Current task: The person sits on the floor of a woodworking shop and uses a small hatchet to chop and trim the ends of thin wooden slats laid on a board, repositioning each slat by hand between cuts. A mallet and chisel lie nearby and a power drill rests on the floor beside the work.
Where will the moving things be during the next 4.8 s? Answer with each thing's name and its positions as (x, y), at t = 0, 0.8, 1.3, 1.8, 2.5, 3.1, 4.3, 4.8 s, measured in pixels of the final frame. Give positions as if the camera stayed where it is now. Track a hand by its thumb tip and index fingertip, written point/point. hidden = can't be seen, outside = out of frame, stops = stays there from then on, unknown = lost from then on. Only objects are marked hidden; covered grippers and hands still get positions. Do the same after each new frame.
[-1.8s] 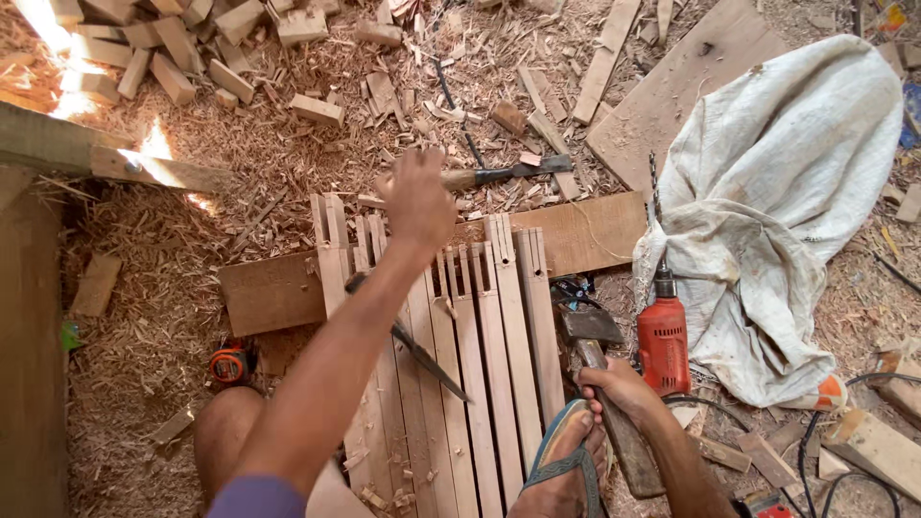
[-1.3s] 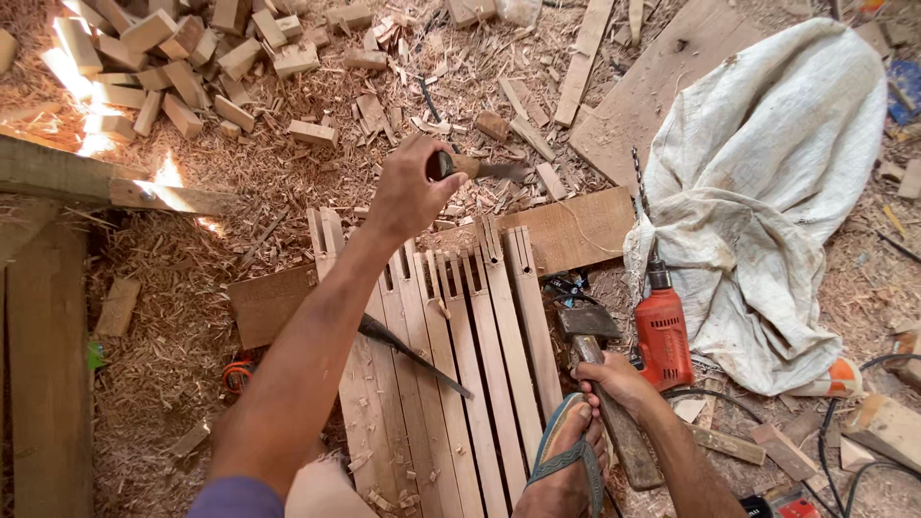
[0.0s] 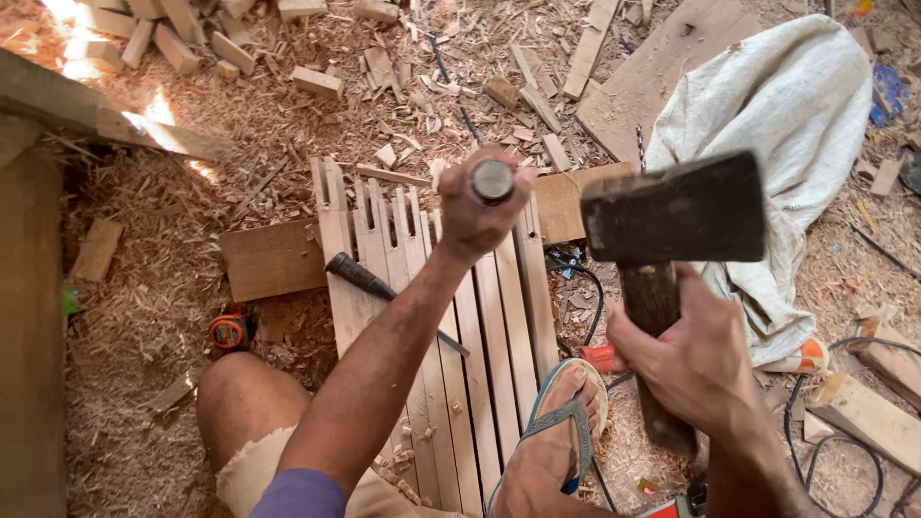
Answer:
hatchet with wooden handle: (662, 273) (656, 233) (568, 184) (562, 194) (551, 215) (655, 253) (576, 325) (595, 342)
wide chisel with metal-capped wooden handle: (492, 187) (518, 172) hidden hidden hidden (515, 191) (445, 125) (441, 183)
left hand: (527, 168)/(521, 179) (544, 162)/(532, 163) (561, 162)/(557, 156) (558, 155)/(551, 161) (559, 200)/(553, 203) (539, 185)/(530, 195) (481, 124)/(467, 134) (498, 171)/(473, 177)
right hand: (618, 312)/(636, 283) (590, 272)/(627, 247) (552, 232)/(580, 174) (557, 244)/(574, 191) (541, 253)/(562, 227) (593, 282)/(617, 254) (548, 347)/(551, 338) (559, 349)/(564, 350)

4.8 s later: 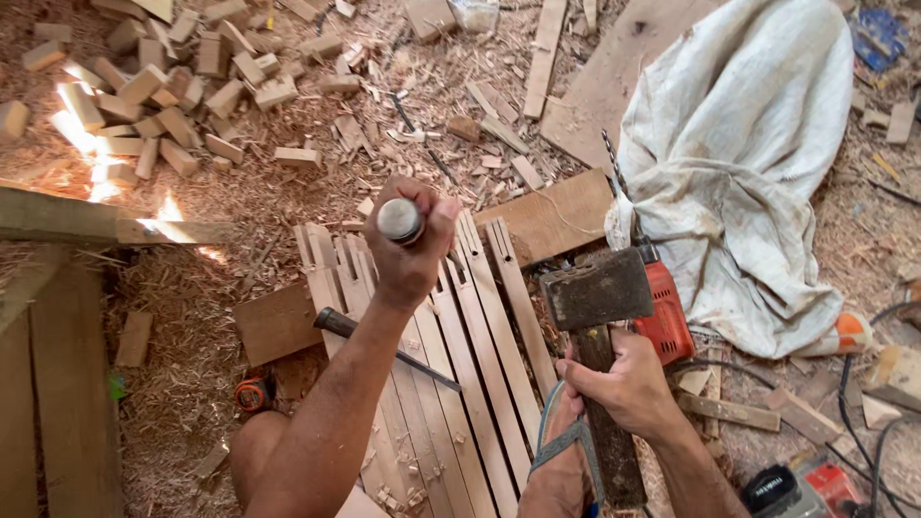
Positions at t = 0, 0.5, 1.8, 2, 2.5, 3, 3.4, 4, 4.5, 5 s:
hatchet with wooden handle: (599, 353) (571, 314) (532, 255) (468, 251) (491, 258) (512, 257) (568, 356) (564, 402) (572, 412) (571, 401)
narrow chisel with dark handle: (391, 351) (391, 351) (391, 351) (391, 351) (391, 351) (391, 351) (391, 351) (391, 351) (381, 350) (362, 211)
wide chisel with metal-capped wooden handle: (404, 226) (441, 264) (436, 240) (438, 247) (443, 266) (431, 243) (378, 172) (391, 184) stops
left hand: (454, 205)/(432, 215) (479, 249)/(464, 255) (485, 235)/(475, 221) (477, 224)/(467, 206) (476, 254)/(471, 237) (480, 232)/(476, 222) (403, 140)/(408, 146) (334, 186)/(351, 193) (380, 343)/(350, 361) (410, 206)/(393, 211)
right hand: (562, 366)/(569, 366) (538, 346)/(548, 317) (508, 296)/(525, 275) (486, 283)/(512, 275) (491, 291)/(515, 282) (490, 285)/(507, 265) (540, 362)/(547, 364) (545, 415)/(544, 400) (549, 423)/(554, 415) (549, 411)/(546, 387)

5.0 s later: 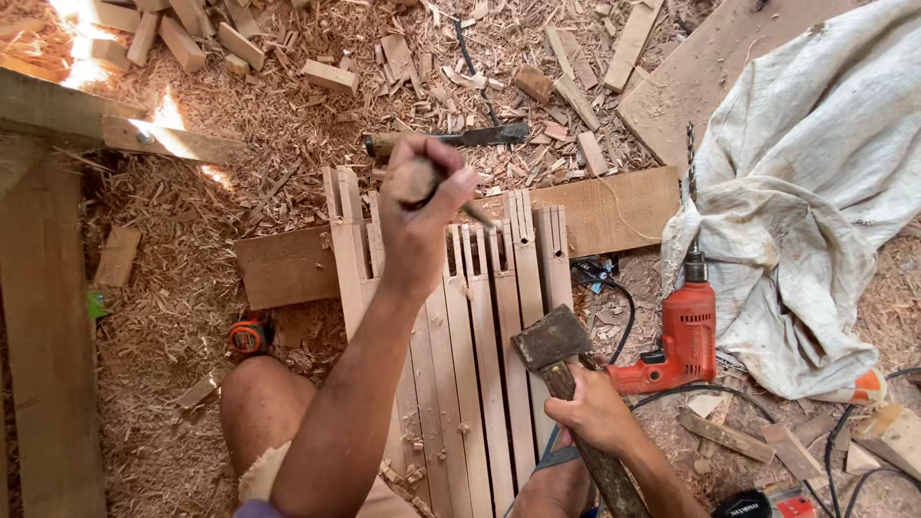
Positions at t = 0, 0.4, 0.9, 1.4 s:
hatchet with wooden handle: (573, 396) (572, 394) (604, 384) (632, 360)
narrow chisel with dark handle: (443, 197) (466, 205) (495, 187) (468, 198)
left hand: (469, 178)/(450, 180) (502, 152)/(501, 181) (539, 147)/(537, 168) (519, 153)/(519, 180)
right hand: (551, 403)/(549, 375) (549, 399)/(553, 393) (575, 380)/(581, 374) (597, 356)/(604, 352)

